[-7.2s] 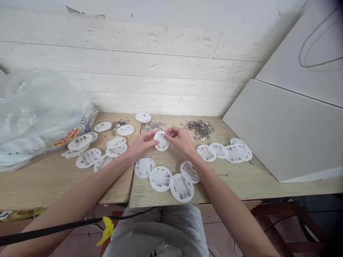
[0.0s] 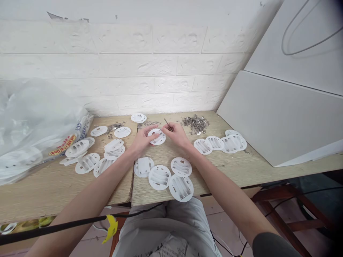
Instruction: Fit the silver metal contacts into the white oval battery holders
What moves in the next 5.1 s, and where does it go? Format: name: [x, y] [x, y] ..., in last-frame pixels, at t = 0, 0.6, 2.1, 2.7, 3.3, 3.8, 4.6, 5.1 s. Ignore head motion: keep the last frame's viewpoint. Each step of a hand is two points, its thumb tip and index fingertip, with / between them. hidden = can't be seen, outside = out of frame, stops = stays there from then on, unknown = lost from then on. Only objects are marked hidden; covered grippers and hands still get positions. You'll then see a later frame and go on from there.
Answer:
left hand: [162, 134]/[160, 126] [166, 139]/[163, 125] [160, 130]/[157, 131] [160, 131]/[157, 131] [162, 135]/[161, 126] [164, 135]/[163, 125] [163, 133]/[165, 128] [151, 122]/[158, 125]
right hand: [162, 128]/[163, 131] [166, 129]/[165, 131] [159, 127]/[163, 132] [160, 128]/[163, 133] [166, 126]/[166, 129] [164, 128]/[166, 132] [164, 127]/[170, 136] [166, 127]/[164, 133]

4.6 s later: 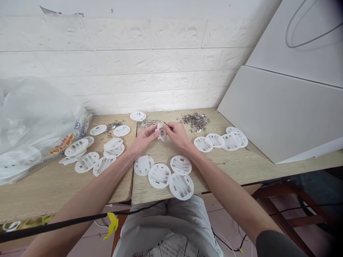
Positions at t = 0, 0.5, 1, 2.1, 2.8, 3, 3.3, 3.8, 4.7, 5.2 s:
white oval battery holder: [161, 131] [154, 129] stops
thin metal hand tool: [166, 125] [164, 128] [163, 129] [163, 129] [163, 129] [163, 129] [163, 129] [163, 130] [164, 128] [172, 117]
left hand: [162, 131]/[165, 126] [150, 120]/[157, 123] [149, 120]/[156, 123] [150, 120]/[157, 124] [151, 121]/[157, 125] [151, 121]/[157, 125] [150, 121]/[157, 124] [156, 123]/[161, 130] [152, 122]/[157, 128] [150, 122]/[156, 126]
right hand: [164, 125]/[170, 134] [165, 125]/[163, 131] [166, 129]/[167, 135] [167, 129]/[166, 134] [166, 129]/[167, 135] [167, 129]/[167, 135] [167, 129]/[168, 136] [167, 130]/[166, 135] [170, 130]/[164, 132] [171, 119]/[167, 118]

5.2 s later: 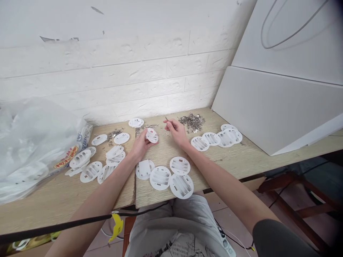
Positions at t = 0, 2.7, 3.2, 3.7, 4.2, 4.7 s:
thin metal hand tool: [168, 121] [168, 139] stops
left hand: [147, 128]/[153, 131] [145, 132]/[146, 136] [143, 131]/[144, 135] [146, 131]/[149, 138] stops
right hand: [167, 123]/[163, 122] [171, 137]/[171, 144] stops

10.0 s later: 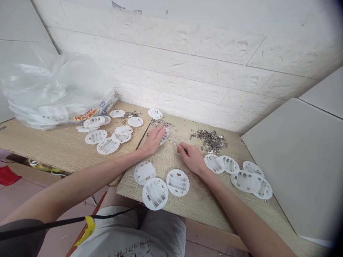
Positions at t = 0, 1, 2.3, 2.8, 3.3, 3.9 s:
white oval battery holder: [164, 136] [165, 134] [174, 150] [168, 150] [166, 157] [164, 159]
thin metal hand tool: hidden [183, 134] [190, 131] [188, 132] [186, 133] [184, 134]
left hand: [168, 128]/[163, 136] [166, 126]/[166, 131] [176, 146]/[183, 149] [170, 145]/[173, 145] [166, 153]/[168, 152] [164, 155]/[167, 155]
right hand: [180, 147]/[178, 154] [186, 139]/[181, 144] [190, 134]/[185, 138] [188, 135]/[184, 139] [186, 136]/[182, 140] [184, 137]/[180, 142]

